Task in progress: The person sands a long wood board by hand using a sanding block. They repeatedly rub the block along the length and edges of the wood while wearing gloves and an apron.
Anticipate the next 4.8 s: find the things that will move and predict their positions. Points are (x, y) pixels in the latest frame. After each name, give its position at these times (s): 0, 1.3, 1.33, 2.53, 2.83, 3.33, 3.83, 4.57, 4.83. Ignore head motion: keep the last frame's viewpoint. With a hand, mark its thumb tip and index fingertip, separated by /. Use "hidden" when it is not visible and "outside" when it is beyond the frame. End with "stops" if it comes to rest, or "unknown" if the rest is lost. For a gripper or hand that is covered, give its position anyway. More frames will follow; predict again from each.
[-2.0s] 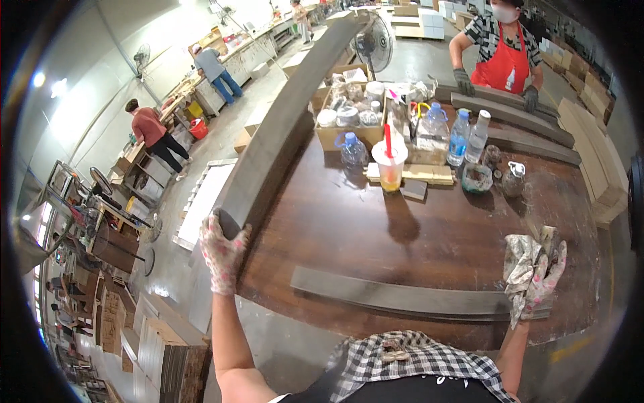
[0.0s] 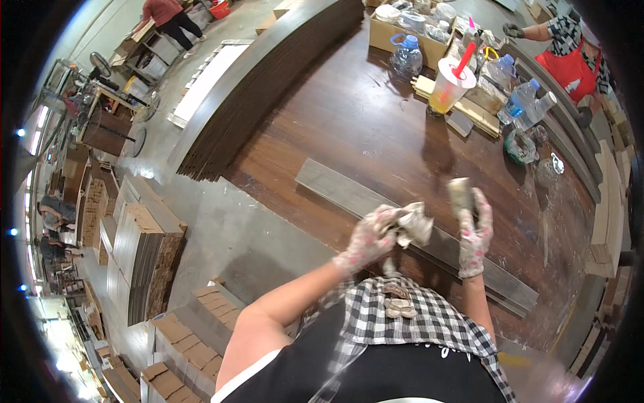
grey sanding block: (461, 196) (431, 217) (423, 213) (456, 232) (486, 256) (524, 279) (535, 281) (477, 252) (540, 301)
stained white rag: (413, 224) (381, 252) (377, 253) (379, 255) (389, 247) (379, 251) (371, 246) (366, 240) (366, 239)
long grey wood board: (428, 238) (428, 238) (428, 238) (428, 238) (435, 248) (439, 255) (444, 260) (451, 260) (451, 260)
left hand: (395, 233)/(407, 212) (373, 258)/(372, 251) (371, 258)/(370, 253) (373, 259)/(389, 243) (384, 239)/(407, 205) (385, 241)/(403, 211) (367, 232)/(394, 208) (361, 228)/(390, 203) (364, 225)/(392, 202)
right hand: (459, 211)/(472, 191) (425, 228)/(428, 203) (429, 230)/(434, 205) (455, 242)/(466, 232) (485, 265)/(493, 258) (526, 276)/(524, 282) (536, 280)/(536, 280) (481, 264)/(484, 258) (536, 306)/(544, 300)

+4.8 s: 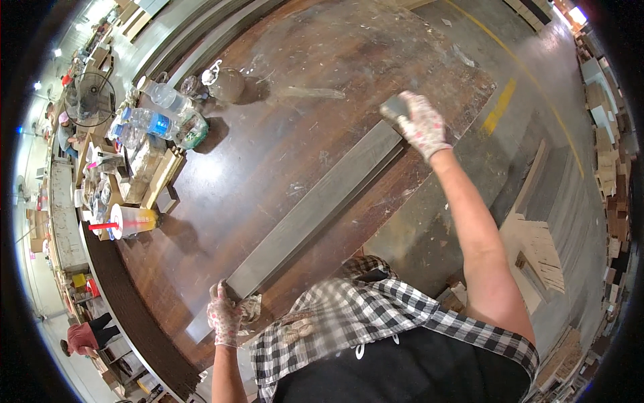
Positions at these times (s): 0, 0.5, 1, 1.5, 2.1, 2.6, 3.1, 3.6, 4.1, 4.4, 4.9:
grey sanding block: (393, 108) (414, 120) (328, 191) (272, 259) (200, 335) (206, 331) (234, 291) (302, 216) (306, 168) (302, 175) (261, 201)
stained white rag: (249, 309) (247, 314) (253, 307) (198, 333) (198, 328) (195, 331) (214, 310) (221, 312) (239, 271) (239, 283) (239, 273)
long grey wood board: (312, 212) (310, 211) (291, 233) (256, 264) (250, 269) (248, 275) (249, 269) (294, 227) (301, 226) stops
left hand: (237, 307)/(222, 281) (234, 307)/(221, 282) (243, 304)/(223, 276) (190, 333)/(185, 319) (193, 322)/(193, 314) (194, 324)/(195, 318) (206, 304)/(198, 297) (212, 306)/(208, 297) (242, 277)/(225, 265) (238, 287)/(226, 277) (229, 284)/(218, 277)
right hand: (398, 118)/(395, 101) (415, 131)/(428, 112) (333, 205)/(341, 181) (280, 267)/(272, 252) (209, 333)/(196, 334) (218, 331)/(203, 328) (247, 299)/(232, 286) (313, 230)/(308, 210) (311, 182)/(318, 154) (305, 183)/(310, 160) (266, 218)/(269, 186)

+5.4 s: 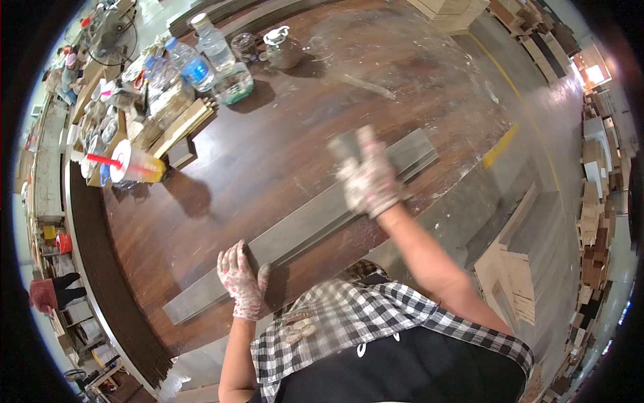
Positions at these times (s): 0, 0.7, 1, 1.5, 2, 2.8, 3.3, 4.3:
grey sanding block: (346, 148) (394, 136) (353, 150) (253, 225) (175, 301) (175, 302) (218, 271) (366, 164)
stained white rag: (354, 189) (387, 180) (354, 196) (274, 261) (252, 297) (255, 307) (245, 315) (253, 299)
long grey wood board: (312, 219) (302, 203) (290, 210) (264, 249) (264, 249) (264, 249) (264, 249) (315, 222)
left hand: (266, 265)/(242, 241) (279, 261)/(253, 234) (272, 249)/(253, 219) (285, 272)/(261, 245) (257, 303)/(245, 290) (261, 312)/(252, 303) (250, 314)/(239, 302) (250, 287)/(235, 256)
right hand: (358, 153)/(355, 138) (395, 152)/(416, 123) (356, 168)/(373, 131) (267, 234)/(262, 203) (185, 298)/(170, 290) (186, 300)/(173, 292) (235, 272)/(222, 255) (376, 167)/(368, 153)

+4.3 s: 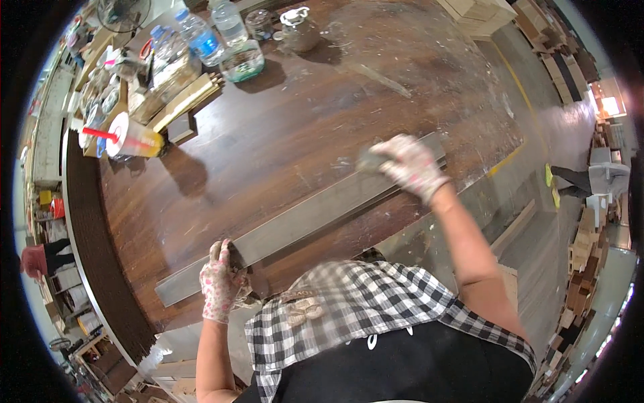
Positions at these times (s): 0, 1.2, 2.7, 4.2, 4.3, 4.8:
grey sanding block: (372, 161) (441, 123) (175, 298) (298, 216) (375, 184) (417, 158)
stained white rag: (241, 285) (241, 285) hidden (212, 293) (211, 294) (204, 301)
long grey wood board: (312, 213) (318, 203) (256, 233) (285, 217) (290, 214) (308, 202)
left hand: (239, 272)/(227, 239) (238, 271)/(224, 245) (255, 303)/(254, 292) (213, 278)/(199, 252) (212, 279)/(198, 252) (200, 280)/(190, 259)
right hand: (382, 166)/(376, 150) (452, 132)/(445, 116) (189, 298)/(180, 300) (312, 226)/(317, 207) (368, 199)/(381, 181) (405, 173)/(419, 157)

